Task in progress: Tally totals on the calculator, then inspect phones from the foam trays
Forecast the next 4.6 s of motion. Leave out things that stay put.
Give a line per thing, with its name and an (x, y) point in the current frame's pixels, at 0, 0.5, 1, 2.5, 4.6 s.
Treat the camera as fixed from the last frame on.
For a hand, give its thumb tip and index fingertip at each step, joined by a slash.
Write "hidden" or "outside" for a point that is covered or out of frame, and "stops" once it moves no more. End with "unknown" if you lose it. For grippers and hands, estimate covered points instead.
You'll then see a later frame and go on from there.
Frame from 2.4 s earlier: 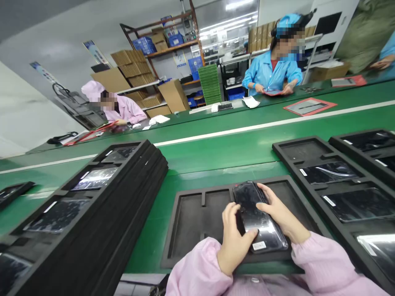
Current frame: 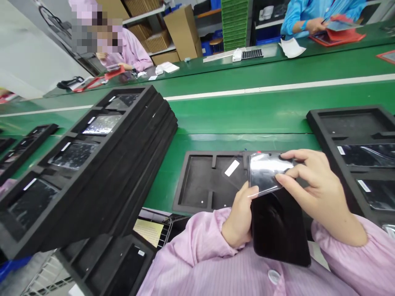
black smartphone with screen film: (276, 210) (271, 203) (322, 183) (324, 189) (324, 189)
black smartphone with screen film: hidden hidden (254, 201) (276, 201) (259, 188)
left hand: (260, 185)/(268, 183) (256, 179)/(261, 179) (254, 188)/(249, 179) (268, 217)/(272, 196) unknown
right hand: (280, 172)/(285, 186) (290, 174)/(283, 169) (335, 169)/(326, 163) (302, 245)/(275, 232) (270, 181)/(265, 176)

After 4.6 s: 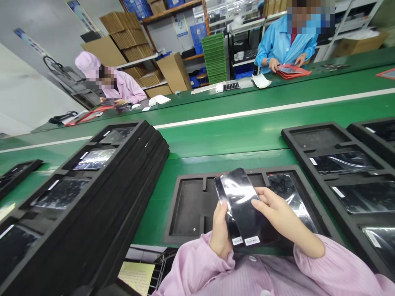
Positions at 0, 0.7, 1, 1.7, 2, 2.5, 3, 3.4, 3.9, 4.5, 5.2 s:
black smartphone with screen film: (246, 206) (246, 180) stops
black smartphone with screen film: hidden (248, 228) (259, 229) (258, 218) (256, 215) (247, 227) (245, 208) (242, 208) (227, 202) (218, 196) (208, 189)
black smartphone with screen film: hidden hidden hidden hidden hidden hidden hidden hidden (204, 209) (211, 224) (229, 209)
right hand: (253, 198)/(250, 194) (263, 181)/(258, 179) (262, 184)/(257, 192) (272, 191)/(267, 192) (280, 187)/(268, 185) (272, 191)/(258, 191) (263, 209)/(249, 213) (250, 185)/(257, 196) (232, 189)/(239, 194) (227, 181)/(229, 185) (264, 243)/(249, 242)

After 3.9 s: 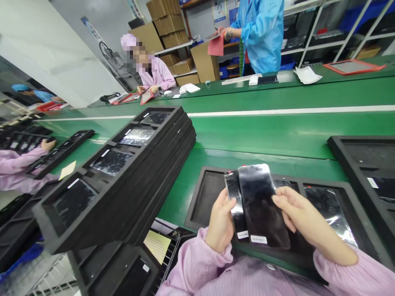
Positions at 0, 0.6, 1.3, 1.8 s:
black smartphone with screen film: (264, 206) (255, 196) (246, 187) hidden
black smartphone with screen film: (236, 206) (244, 223) (276, 216) (267, 234)
left hand: (238, 197)/(237, 184) (244, 219)/(239, 185) (259, 225)/(249, 227) (263, 204)/(256, 181)
right hand: (272, 194)/(275, 200) (266, 183)/(265, 187) (343, 275)/(308, 262) (287, 248)/(280, 230)

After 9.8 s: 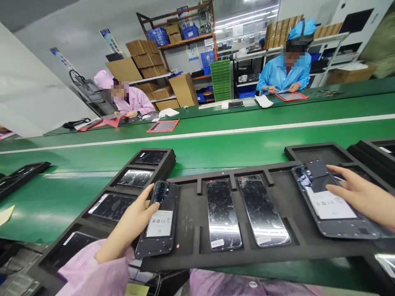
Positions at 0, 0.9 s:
smartphone with blue camera lenses: (159, 219) (173, 198)
smartphone with gold camera lenses: (223, 214) (197, 216)
smartphone with blue camera lenses: (262, 210) (287, 205)
smartphone with blue camera lenses: (330, 200) (319, 218)
left hand: (161, 201)/(158, 185) (196, 198)/(202, 187)
right hand: (325, 181)/(318, 167) (281, 187)/(269, 179)

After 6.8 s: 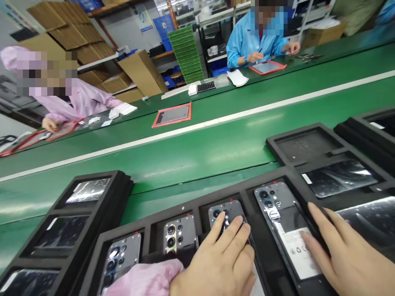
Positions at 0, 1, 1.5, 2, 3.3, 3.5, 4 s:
smartphone with blue camera lenses: (120, 261) outside outside outside hidden hidden hidden
smartphone with gold camera lenses: (180, 238) (180, 238) (180, 238) (205, 271) (256, 286) (258, 279) outside
smartphone with blue camera lenses: (230, 224) (244, 271) (244, 271) hidden outside outside hidden
smartphone with blue camera lenses: hidden (298, 252) (309, 260) (247, 295) hidden hidden hidden
left hand: (255, 266)/(251, 252) (116, 283)/(108, 282) (113, 275)/(115, 281) (163, 289)/(149, 294) unknown

